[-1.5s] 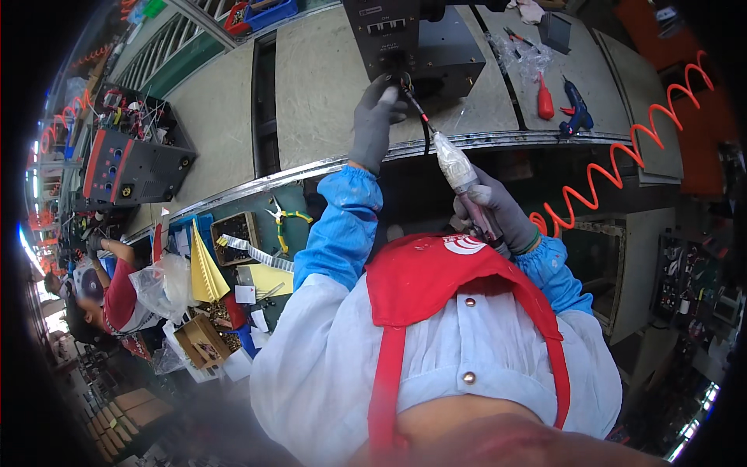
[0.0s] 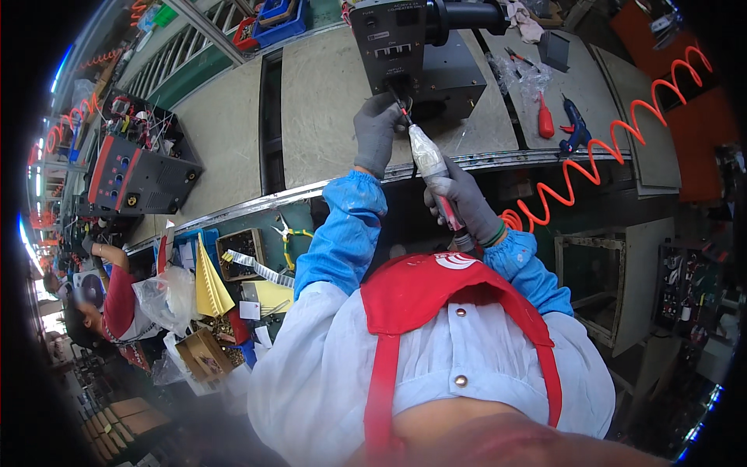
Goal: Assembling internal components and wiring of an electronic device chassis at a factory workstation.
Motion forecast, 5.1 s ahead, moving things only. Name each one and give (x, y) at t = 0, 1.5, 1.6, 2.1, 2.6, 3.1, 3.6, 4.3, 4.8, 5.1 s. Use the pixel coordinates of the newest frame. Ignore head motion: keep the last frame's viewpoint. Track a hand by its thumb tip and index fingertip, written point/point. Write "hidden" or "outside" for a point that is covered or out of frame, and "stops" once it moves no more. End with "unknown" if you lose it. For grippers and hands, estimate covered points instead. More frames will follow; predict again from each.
pneumatic screwdriver: (431, 166) (601, 144) (603, 135) (603, 117) stops
gray welder chassis with spool holder: (418, 53) (366, 45) (366, 45) (370, 47) (381, 75) (410, 77) (401, 51) (397, 50) (401, 51) (404, 57)
left hand: (400, 105)/(398, 98) (337, 111)/(332, 109) (340, 92)/(332, 88) (350, 73)/(336, 70) (409, 86)/(389, 74) (304, 32)/(309, 31) (315, 13)/(323, 14) (318, 19)/(325, 14) stops
right hand: (432, 181)/(426, 167) (592, 149)/(596, 148) (594, 141)/(598, 138) (490, 97)/(483, 90) (474, 99)/(471, 89) (482, 83)/(493, 79) (459, 62)/(483, 51) (459, 58)/(483, 51) (455, 55)/(482, 49) (460, 50)/(487, 51)

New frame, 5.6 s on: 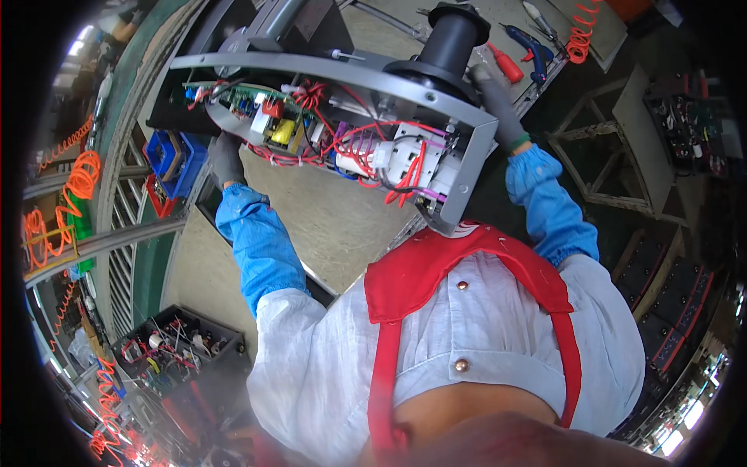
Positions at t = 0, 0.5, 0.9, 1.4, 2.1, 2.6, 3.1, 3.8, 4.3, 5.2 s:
gray welder chassis with spool holder: (327, 99) (312, 115) (323, 139) (328, 154) (540, 183) (660, 194) (677, 155) (680, 145) (686, 116) (686, 116)
left hand: (232, 141)/(231, 135) (261, 126)/(263, 126) (294, 109)/(296, 110) (301, 112)/(302, 113) (450, 135)/(449, 137) (565, 124)/(562, 126) (600, 95)/(597, 96) (588, 97)/(585, 96) (564, 198)/(559, 203) (405, 327)/(396, 330)
right hand: (466, 83)/(459, 78) (418, 61)/(421, 75) (414, 76)/(416, 78) (407, 85)/(404, 78) (593, 139)/(588, 132) (655, 221)/(652, 220) (660, 252)/(656, 253) (688, 169)/(684, 166) (661, 214)/(656, 212) (654, 346)/(642, 351)

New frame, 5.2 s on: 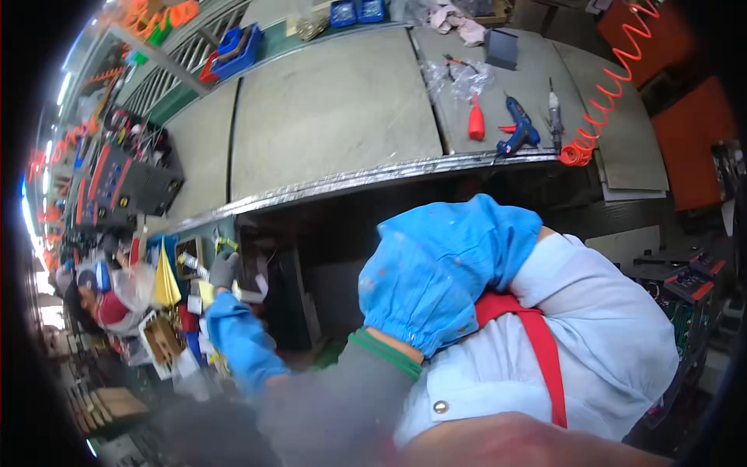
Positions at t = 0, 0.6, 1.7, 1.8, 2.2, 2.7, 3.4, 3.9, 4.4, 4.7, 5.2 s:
square beige pallet board: (333, 111) (336, 107) (500, 112) (558, 134) (684, 255) (691, 234) (624, 134) (618, 120) stops
left hand: (247, 250)/(243, 250) (262, 173)/(251, 176) (320, 118)/(345, 121) (367, 107)/(393, 111) (593, 113)/(598, 126) (609, 151)/(611, 168) (612, 125)/(605, 119) (477, 214)/(474, 212) (324, 218)/(327, 219) (242, 165)/(234, 175) (185, 171)/(179, 169)
right hand: (317, 426)/(298, 409) (433, 140)/(447, 138) (613, 289)/(615, 292) (620, 379)/(623, 375) outside unknown

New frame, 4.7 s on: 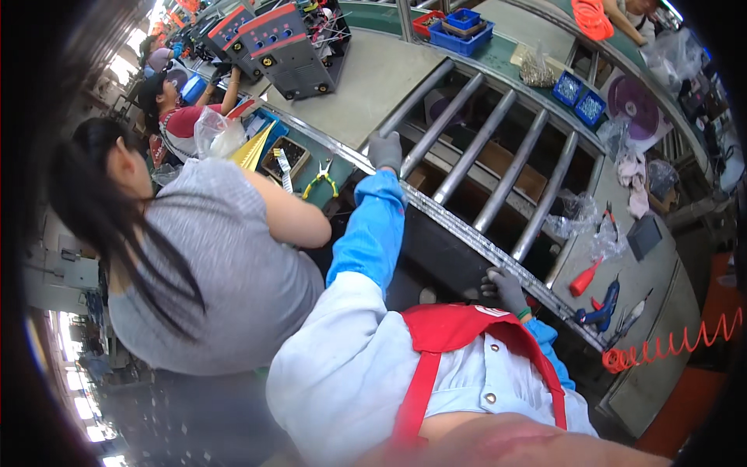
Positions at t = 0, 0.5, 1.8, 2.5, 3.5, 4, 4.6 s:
gray welder chassis with red-trimmed panel: (301, 49) (301, 49) (301, 49) (474, 100) (458, 126) (454, 116) (500, 93)
square beige pallet board: (368, 88) (366, 74) (419, 123) (433, 169) stops
left hand: (387, 136)/(372, 135) (331, 89)/(326, 82) (418, 99)/(421, 99) (413, 34)/(415, 21) (399, 125)/(408, 123) (369, 124)/(382, 109) (422, 56)/(431, 52)
right hand: (490, 274)/(486, 274) (495, 225)/(491, 227) (469, 138)/(469, 137) (476, 118)/(512, 121) (549, 156)/(562, 146) (485, 181)/(526, 175) (587, 93)/(597, 93)

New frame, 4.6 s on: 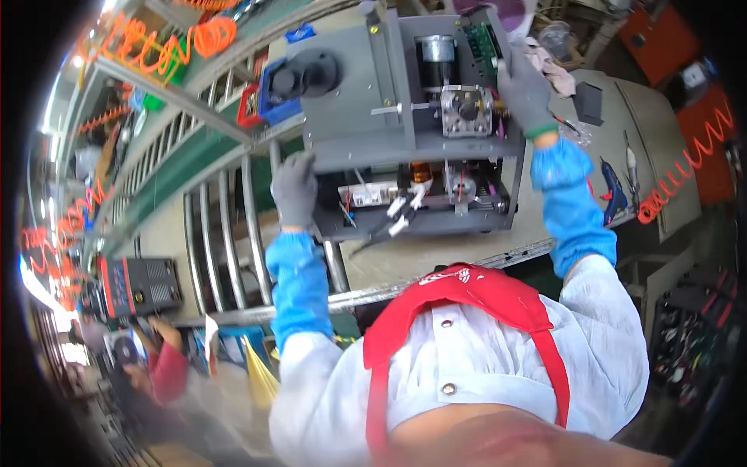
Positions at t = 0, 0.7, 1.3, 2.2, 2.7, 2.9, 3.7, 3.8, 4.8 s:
gray welder chassis with red-trimmed panel: (409, 128) (416, 189) (407, 180) stops
black cable with white sleeve: (379, 231) (379, 231) (401, 205) (372, 196) (368, 202) (369, 197) (376, 169) (370, 193) (377, 187)
black cable with white sleeve: (405, 201) (405, 201) (414, 161) (395, 149) (395, 149) (395, 149) hidden hidden hidden
left hand: (307, 169)/(312, 156) (319, 187)/(321, 176) (374, 211)/(377, 186) (371, 194)/(370, 200) (380, 213)/(379, 222) (402, 210)/(400, 219) (362, 175)/(363, 160) (365, 189)/(358, 180) (375, 204)/(373, 210)
right hand: (500, 62)/(506, 50) (458, 87)/(457, 74) (420, 212)/(416, 187) (376, 192)/(379, 202) (372, 200)/(377, 207) (376, 198)/(376, 197) (384, 175)/(378, 165) (372, 179)/(370, 178) (365, 178)/(369, 189)

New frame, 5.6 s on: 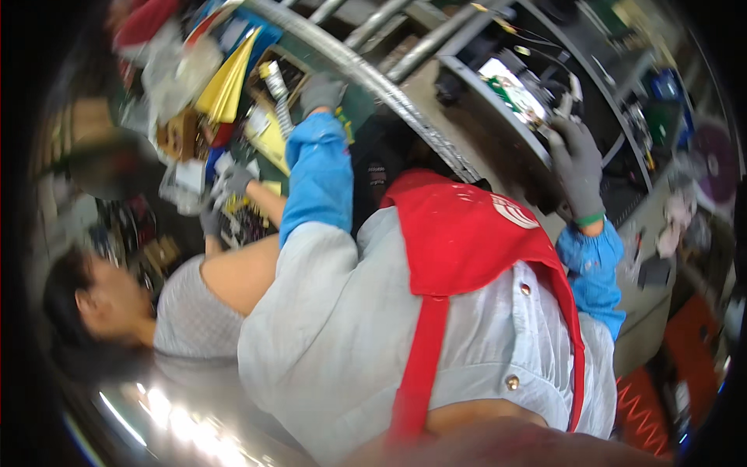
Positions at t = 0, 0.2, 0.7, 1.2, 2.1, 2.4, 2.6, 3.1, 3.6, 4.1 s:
small green circuit board: (502, 91) (502, 91) (507, 93) (530, 78) (519, 86) (520, 93) (520, 96) (525, 90) hidden hidden
left hand: (342, 81)/(336, 77) (345, 83)/(340, 82) (343, 38)/(348, 34) (510, 63)/(509, 61) (503, 71)/(501, 69) (503, 83)/(501, 79) (502, 86)/(497, 83) (511, 91)/(506, 80) (507, 92)/(497, 83) (510, 96)/(510, 73)
right hand: (556, 134)/(557, 125) (540, 127)/(542, 119) (509, 109)/(513, 105) (520, 87)/(513, 93) (513, 94)/(505, 97) (512, 100)/(502, 99) (512, 99)/(502, 97) (516, 99)/(509, 93) (543, 88)/(544, 75) (521, 85)/(519, 83)

